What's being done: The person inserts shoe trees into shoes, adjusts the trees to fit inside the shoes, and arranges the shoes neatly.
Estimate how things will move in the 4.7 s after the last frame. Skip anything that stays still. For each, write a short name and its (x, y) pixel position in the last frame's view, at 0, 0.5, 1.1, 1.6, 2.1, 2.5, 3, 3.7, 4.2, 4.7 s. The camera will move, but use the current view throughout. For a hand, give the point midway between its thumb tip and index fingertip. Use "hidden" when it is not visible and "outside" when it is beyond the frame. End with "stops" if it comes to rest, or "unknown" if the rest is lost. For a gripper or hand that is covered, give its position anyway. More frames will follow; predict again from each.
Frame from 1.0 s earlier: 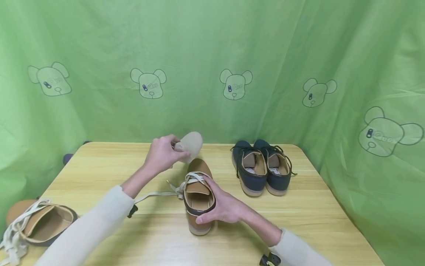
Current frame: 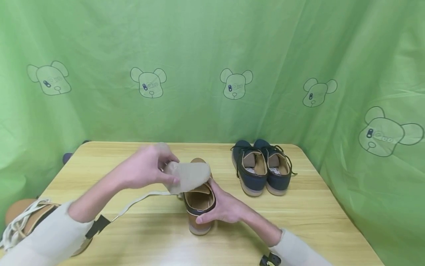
beige plastic shoe tree: (188, 177) (185, 196) (191, 202) (196, 200) (200, 198) stops
left hand: (188, 173) (186, 189) (195, 194) (201, 196) (206, 196) (210, 194) (214, 193) (209, 193) (210, 192) (209, 187)

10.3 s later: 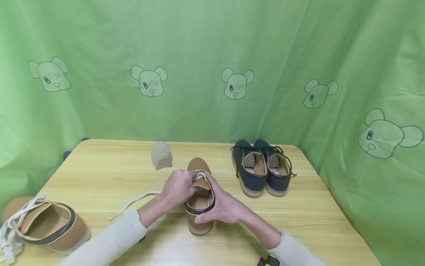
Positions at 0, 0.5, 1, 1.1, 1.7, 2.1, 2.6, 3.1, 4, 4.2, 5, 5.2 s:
tan shoe with white laces: (200, 196) (200, 196) (200, 196) (200, 196) (199, 196) (199, 196) (199, 195) (199, 196) (199, 196) (199, 196) (168, 160) (158, 153)
left hand: (208, 183) (206, 183) (208, 183) (208, 183) (206, 182) (199, 182) (201, 186) (206, 186) (205, 190) (204, 190) (171, 154) (161, 146)
right hand: (212, 193) (212, 193) (212, 193) (212, 193) (213, 189) (215, 179) (221, 180) (219, 184) (219, 185) (219, 184) (192, 150) (183, 143)

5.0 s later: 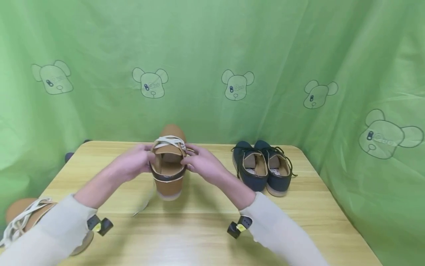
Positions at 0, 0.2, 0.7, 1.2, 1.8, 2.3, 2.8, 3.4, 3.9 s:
tan shoe with white laces: (170, 162) (160, 155) (138, 138) (132, 141) (132, 158) (134, 162) (135, 162) (138, 163) (138, 164)
left hand: (172, 156) (163, 148) (141, 130) (133, 131) (134, 147) (133, 152) (134, 153) (137, 154) (139, 155)
right hand: (193, 152) (184, 145) (163, 129) (156, 134) (154, 153) (153, 162) (153, 163) (155, 163) (156, 163)

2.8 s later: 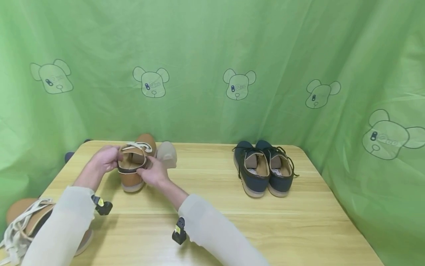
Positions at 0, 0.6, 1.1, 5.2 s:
tan shoe with white laces: (30, 218) (30, 218) (30, 218) (68, 220)
right hand: (153, 163) (156, 164) (157, 163) (103, 209)

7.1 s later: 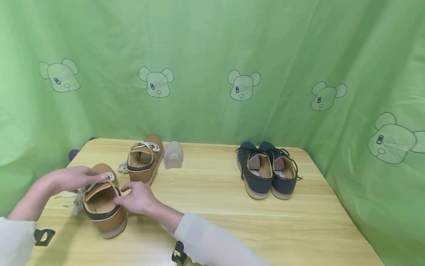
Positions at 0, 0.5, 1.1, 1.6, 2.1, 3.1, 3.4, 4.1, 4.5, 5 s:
tan shoe with white laces: (104, 201) (104, 201) (101, 200) (99, 187) (118, 161) (190, 157) (199, 171) (206, 192) stops
left hand: (118, 178) (110, 194) (101, 203) (97, 187) (121, 156) (191, 146) (199, 160) (208, 180) stops
right hand: (129, 195) (127, 189) (126, 189) (127, 178) (148, 154) (214, 158) (222, 170) (228, 187) stops

